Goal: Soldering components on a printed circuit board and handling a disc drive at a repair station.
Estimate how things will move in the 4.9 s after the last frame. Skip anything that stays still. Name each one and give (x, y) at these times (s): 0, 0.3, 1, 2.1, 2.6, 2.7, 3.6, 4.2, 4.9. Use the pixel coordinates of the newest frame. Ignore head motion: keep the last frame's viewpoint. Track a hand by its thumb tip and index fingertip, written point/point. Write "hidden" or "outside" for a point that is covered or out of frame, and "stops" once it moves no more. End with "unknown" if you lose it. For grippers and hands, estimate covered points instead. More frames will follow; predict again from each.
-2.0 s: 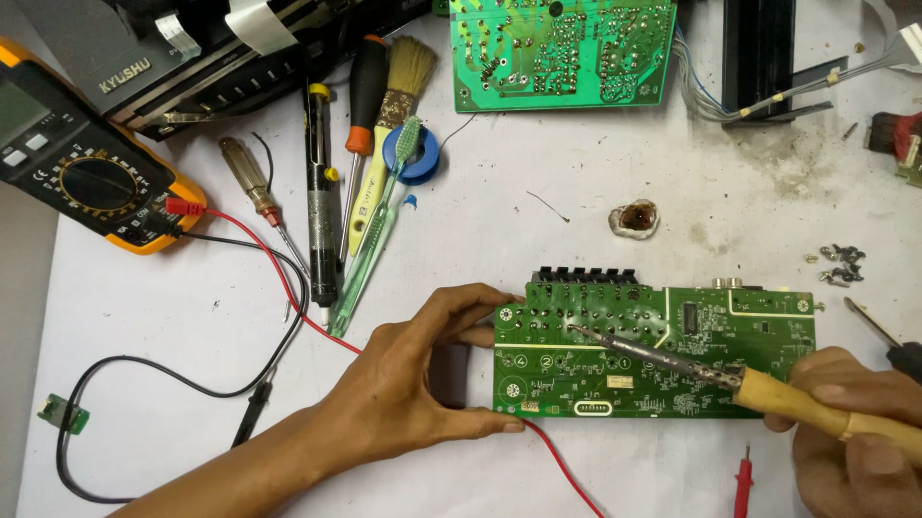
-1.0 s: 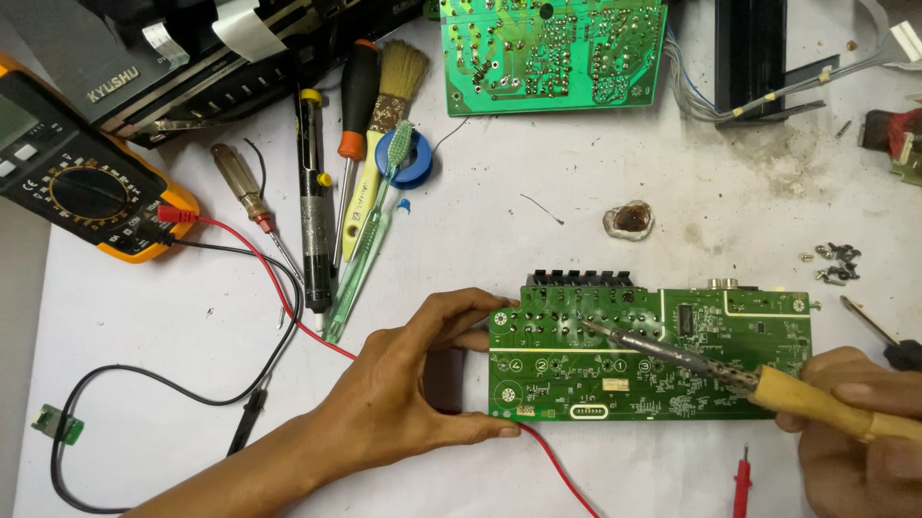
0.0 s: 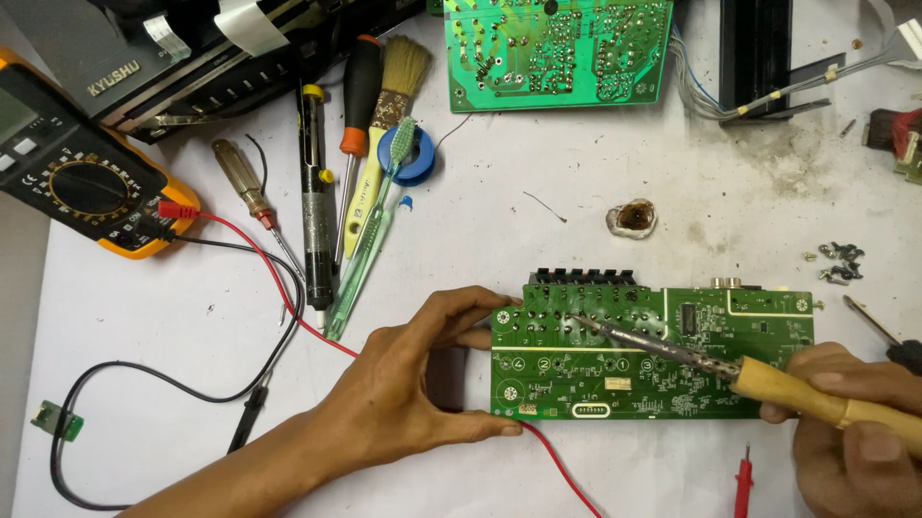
soldering iron with wooden handle: (753, 378) (752, 379) (770, 373) (766, 383) (765, 385) (765, 384) (773, 387) stops
right hand: (868, 408)/(821, 383) (870, 408)/(824, 383) (886, 388)/(845, 376) (874, 407)/(835, 385) (883, 416)/(834, 390) (886, 416)/(833, 388) (897, 414)/(846, 383) (900, 423)/(846, 393) (908, 441)/(852, 389)

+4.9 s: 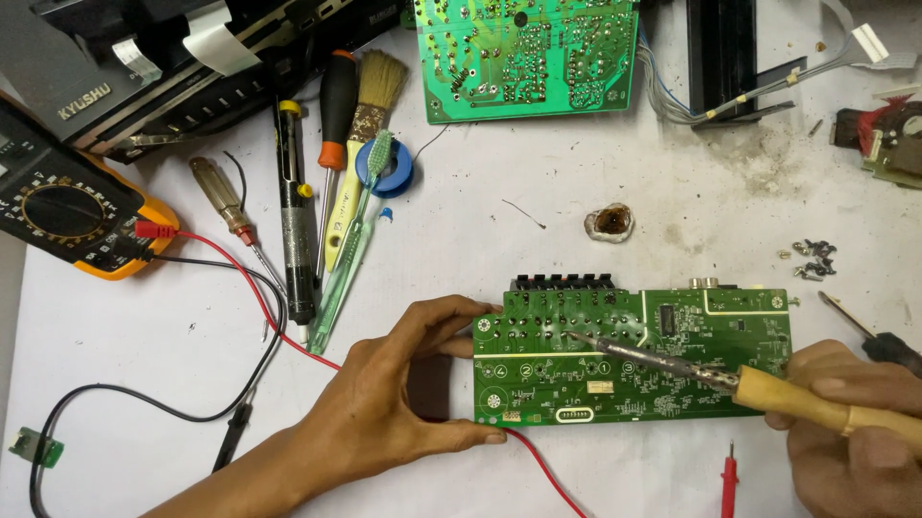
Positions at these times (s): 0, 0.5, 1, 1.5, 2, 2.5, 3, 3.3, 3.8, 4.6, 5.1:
soldering iron with wooden handle: (753, 388) (812, 337) (779, 355) (757, 344) (733, 354) (723, 359) (723, 362) (722, 362) (741, 363) (728, 366) (728, 367)
long green circuit board with black terminals: (632, 354) (634, 354) (635, 355) (609, 333) stops
left hand: (498, 450)/(481, 311) (501, 451)/(483, 312) (502, 448)/(483, 313) (479, 423)/(454, 292) stops
right hand: (882, 433)/(828, 384) (833, 367)/(857, 326) (874, 360)/(849, 348) (848, 364)/(819, 352) (816, 358)/(799, 341) (798, 372)/(788, 349) (808, 377)/(793, 352) (805, 379)/(793, 350) (814, 367)/(774, 388) (804, 368)/(800, 357) (803, 372)/(794, 356)

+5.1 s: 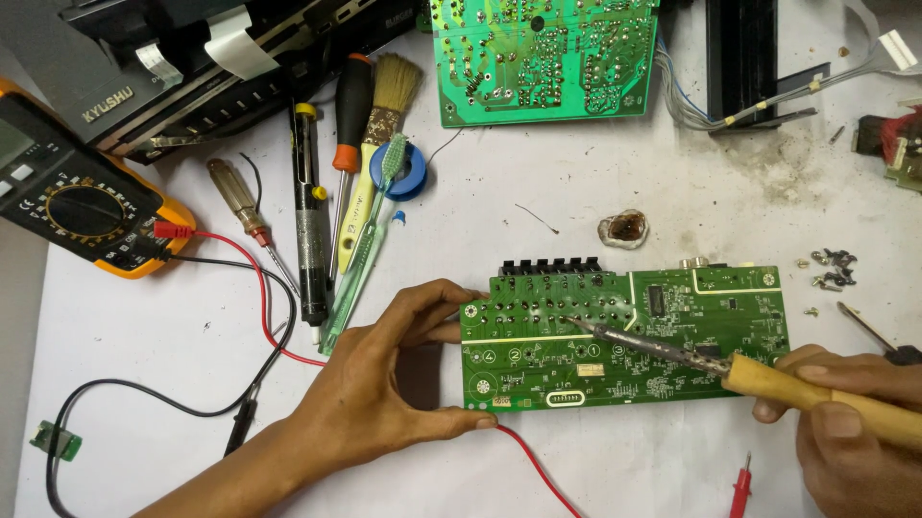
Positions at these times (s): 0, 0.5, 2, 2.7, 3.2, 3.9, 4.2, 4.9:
soldering iron with wooden handle: (745, 376) (764, 368) (757, 365) (768, 373) (761, 373) (760, 377) (786, 374) (775, 374)
right hand: (823, 382)/(813, 366) (850, 374)/(805, 394) (847, 372)/(795, 412) (855, 391)/(829, 408) (853, 374)/(830, 370) (854, 381)/(835, 373) (862, 383)/(857, 385) (857, 389)/(848, 379)

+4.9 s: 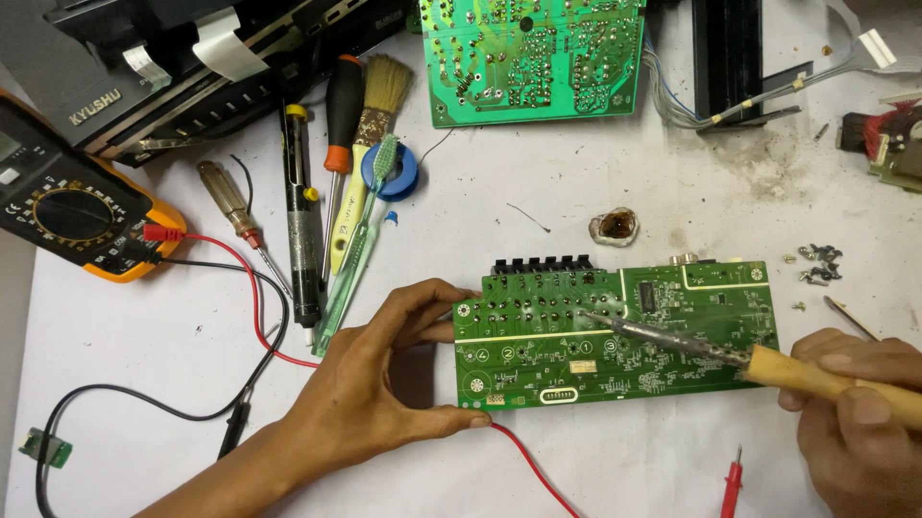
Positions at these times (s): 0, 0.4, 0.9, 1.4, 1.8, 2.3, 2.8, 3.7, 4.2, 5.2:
soldering iron with wooden handle: (765, 367) (762, 368) (773, 359) (762, 358) (759, 358) (758, 358) (784, 355) (774, 354) (775, 355) (788, 351)
right hand: (845, 381)/(836, 370) (848, 372)/(833, 375) (861, 372)/(856, 370) (847, 365)/(837, 364) (851, 357)/(837, 366) (847, 361)/(835, 368) (870, 371)/(844, 395) (852, 381)/(853, 374) (858, 358)/(854, 364) (874, 361)/(864, 362)

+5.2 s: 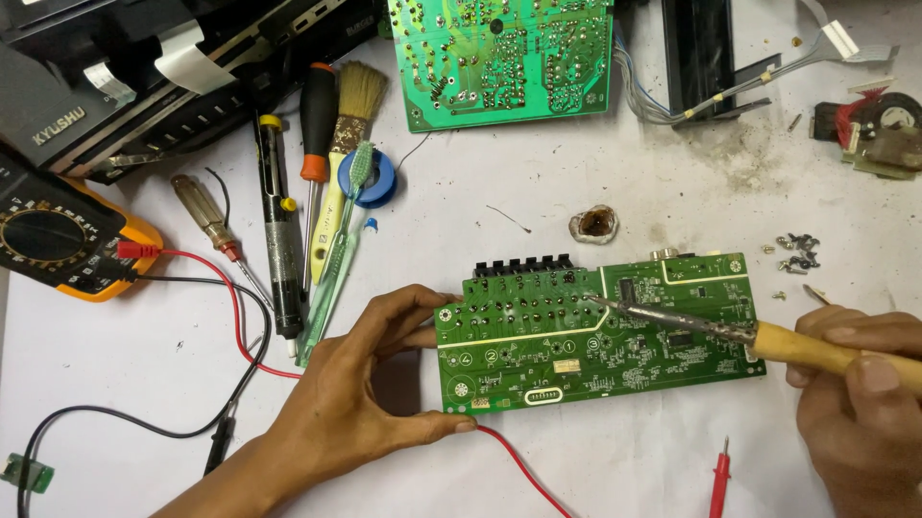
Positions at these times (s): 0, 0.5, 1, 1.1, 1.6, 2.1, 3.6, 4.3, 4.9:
soldering iron with wooden handle: (771, 341) (770, 342) (779, 340) (784, 340) (793, 340) (797, 332) (785, 335) (802, 336) (789, 340)
right hand: (854, 347)/(844, 349) (843, 371)/(849, 351) (865, 361)/(848, 374) (880, 347)/(854, 341) (893, 351)/(865, 340) (894, 344)/(872, 333) (887, 346)/(865, 337) (906, 342)/(874, 337) (887, 349)/(864, 340)

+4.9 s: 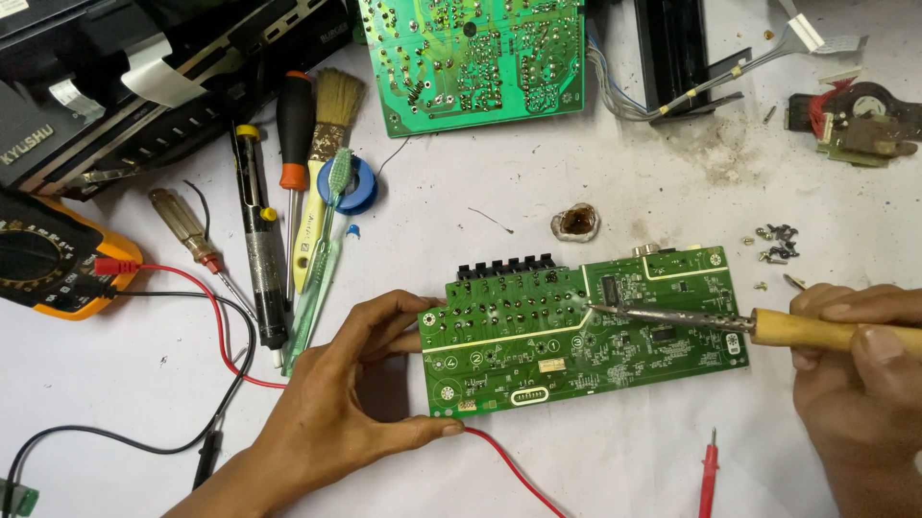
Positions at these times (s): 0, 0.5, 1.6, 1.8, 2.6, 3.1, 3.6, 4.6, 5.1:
soldering iron with wooden handle: (769, 328) (767, 330) (758, 336) (755, 336) (754, 334) (761, 332) (756, 333) (753, 337) (790, 326)
right hand: (863, 333)/(841, 326) (859, 336)/(841, 329) (852, 345)/(829, 336) (849, 343)/(828, 335) (845, 342)/(822, 332) (854, 340)/(830, 332) (849, 341)/(822, 331) (848, 343)/(820, 336) (884, 338)/(860, 325)

